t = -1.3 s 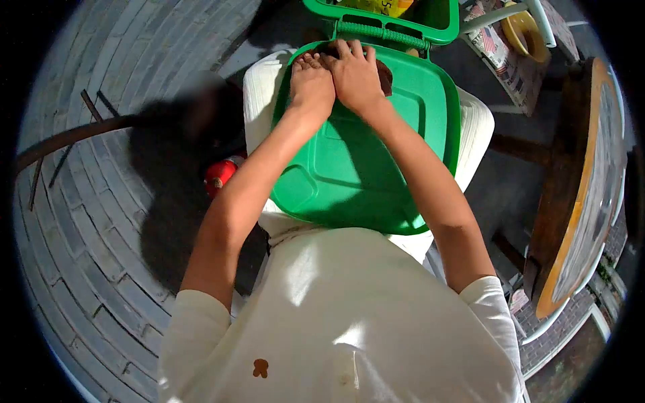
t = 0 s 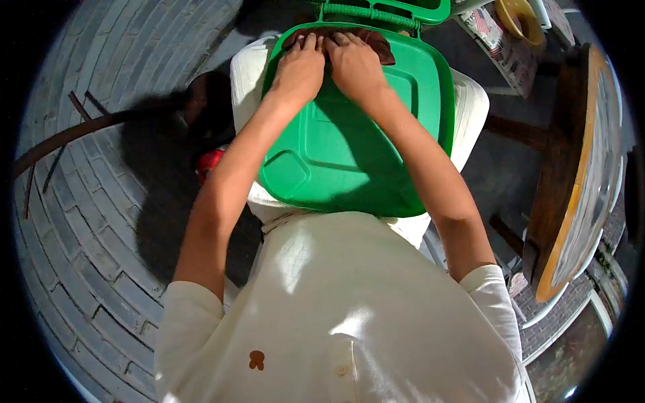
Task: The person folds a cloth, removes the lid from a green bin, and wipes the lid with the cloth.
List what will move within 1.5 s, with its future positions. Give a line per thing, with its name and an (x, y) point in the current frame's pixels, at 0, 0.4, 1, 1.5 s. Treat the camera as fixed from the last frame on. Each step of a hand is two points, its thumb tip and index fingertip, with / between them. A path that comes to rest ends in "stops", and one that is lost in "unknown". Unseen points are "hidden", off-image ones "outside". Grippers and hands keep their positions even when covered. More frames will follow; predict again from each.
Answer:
left hand: (309, 61)/(316, 39) (314, 64)/(321, 38) (311, 62)/(319, 37) (299, 80)/(304, 57)
right hand: (335, 58)/(329, 42) (336, 62)/(329, 38) (338, 61)/(329, 38) (325, 79)/(315, 57)

